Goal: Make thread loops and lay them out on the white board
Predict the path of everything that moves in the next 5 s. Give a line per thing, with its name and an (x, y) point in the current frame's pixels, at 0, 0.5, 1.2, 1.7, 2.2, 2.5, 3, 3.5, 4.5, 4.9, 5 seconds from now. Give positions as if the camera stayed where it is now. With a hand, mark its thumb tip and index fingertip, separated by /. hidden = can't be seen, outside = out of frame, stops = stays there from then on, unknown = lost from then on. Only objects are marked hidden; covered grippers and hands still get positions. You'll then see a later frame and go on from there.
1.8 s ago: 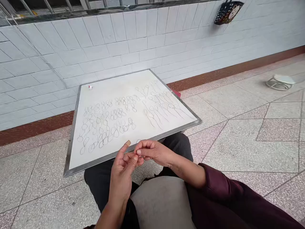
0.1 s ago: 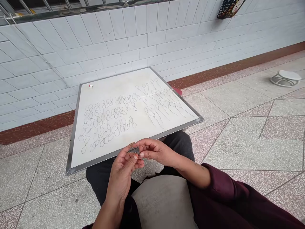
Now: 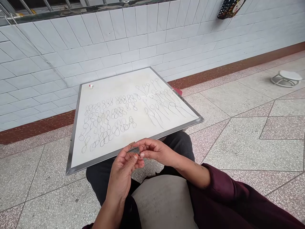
thin dark thread loop: (137, 153) (134, 149) (124, 146) (125, 145) (122, 143) (121, 144) (128, 146) (131, 148) (136, 148) (138, 145) (139, 146)
left hand: (138, 153)/(137, 145) (137, 152)/(131, 143) (128, 147)/(120, 141) (128, 148)/(121, 143) (125, 146)/(117, 142) (123, 147)/(116, 141) (130, 149)/(122, 140) (134, 151)/(125, 141) (140, 150)/(132, 140) stops
right hand: (140, 156)/(132, 146) (143, 148)/(135, 145) (139, 151)/(138, 159) (138, 165)/(134, 166) (138, 166)/(134, 166) (141, 169)/(136, 168) (140, 148)/(137, 155) (136, 158)/(134, 160) (140, 151)/(138, 151) (141, 148)/(140, 149) (141, 148)/(140, 148)

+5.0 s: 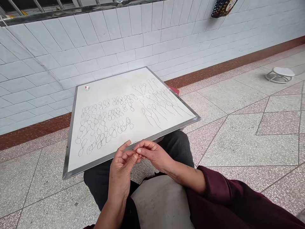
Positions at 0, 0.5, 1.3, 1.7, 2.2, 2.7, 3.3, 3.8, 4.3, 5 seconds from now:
thin dark thread loop: (134, 148) (137, 147) (134, 144) (134, 144) (135, 145) (134, 151) (134, 153) (134, 154) (132, 153) (130, 151)
left hand: (137, 152)/(131, 141) (138, 152)/(131, 141) (139, 152)/(136, 143) (136, 152)/(132, 142) (133, 151)/(126, 142) (136, 155)/(127, 142) (136, 158)/(131, 143) (137, 158)/(133, 144) (136, 156)/(129, 143) (133, 155)/(125, 141)
right hand: (137, 150)/(136, 150) (137, 147)/(136, 148) (137, 148)/(134, 146) (135, 150)/(133, 148) (135, 148)/(133, 147) (134, 151)/(131, 150) (138, 153)/(135, 157) (134, 153)/(134, 156) (131, 152)/(129, 153) (130, 147)/(128, 148)

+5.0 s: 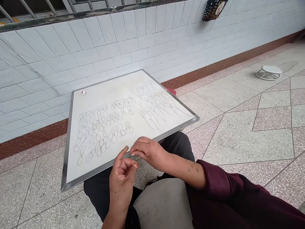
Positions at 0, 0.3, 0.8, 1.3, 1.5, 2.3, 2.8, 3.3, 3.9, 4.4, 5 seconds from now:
thin dark thread loop: (132, 157) (132, 155) (130, 152) (128, 153) (129, 153) (130, 157) (129, 157) (118, 152) (111, 152) stops
left hand: (136, 161)/(127, 147) (136, 161)/(125, 147) (132, 160)/(119, 148) (130, 160)/(119, 149) (131, 161)/(122, 150) (134, 161)/(127, 150) (134, 161)/(127, 150) (123, 156)/(112, 149) (116, 155)/(108, 151) stops
right hand: (132, 153)/(130, 155) (131, 151)/(130, 152) (133, 151)/(132, 147) (132, 154)/(129, 151) (132, 156)/(130, 154) (132, 155)/(125, 153) (131, 155)/(124, 153) (128, 162)/(132, 164) (132, 167)/(133, 168) (137, 173)/(137, 176) (127, 182)/(134, 173)

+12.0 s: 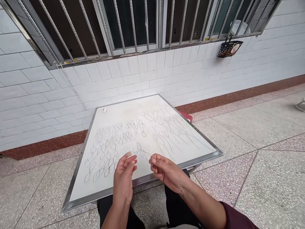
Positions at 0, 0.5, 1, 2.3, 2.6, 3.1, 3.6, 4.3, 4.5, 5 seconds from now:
thin dark thread loop: (142, 154) (143, 176) (141, 183) (152, 192) (151, 189) (153, 190) (158, 192) (159, 199) (151, 194) (145, 189)
left hand: (133, 158)/(130, 153) (144, 177)/(137, 168) (141, 187)/(134, 176) (152, 199)/(142, 181) (151, 195)/(141, 178) (149, 191)/(142, 177) (148, 200)/(149, 186) (148, 206)/(156, 207) (144, 200)/(142, 190) (149, 195)/(137, 180)
right hand: (152, 159)/(154, 163) (152, 182)/(155, 185) (151, 196)/(156, 198) (154, 205)/(159, 202) (153, 204)/(158, 204) (152, 206)/(155, 201) (154, 203)/(156, 199) (153, 202)/(155, 209) (156, 198)/(157, 204) (152, 198)/(152, 202)

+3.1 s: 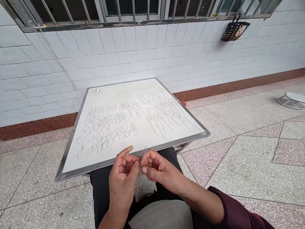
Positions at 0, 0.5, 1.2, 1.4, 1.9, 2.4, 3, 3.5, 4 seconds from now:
thin dark thread loop: (143, 158) (148, 159) (149, 165) (141, 162) (135, 158) (137, 157) (135, 153) (139, 155) (143, 155)
left hand: (139, 159)/(133, 148) (138, 167)/(140, 154) (138, 172)/(145, 168) (135, 167)/(132, 156) (139, 163)/(129, 152) (137, 159)/(129, 148) (135, 160)/(129, 149) (139, 162)/(129, 146) (143, 163)/(135, 148)
right hand: (141, 169)/(144, 167) (144, 167)/(146, 165) (142, 167)/(144, 173) (146, 165)/(146, 170) (142, 166)/(142, 169) (142, 161)/(139, 166) (144, 162)/(141, 159) (147, 160)/(139, 159) (143, 158)/(144, 158)

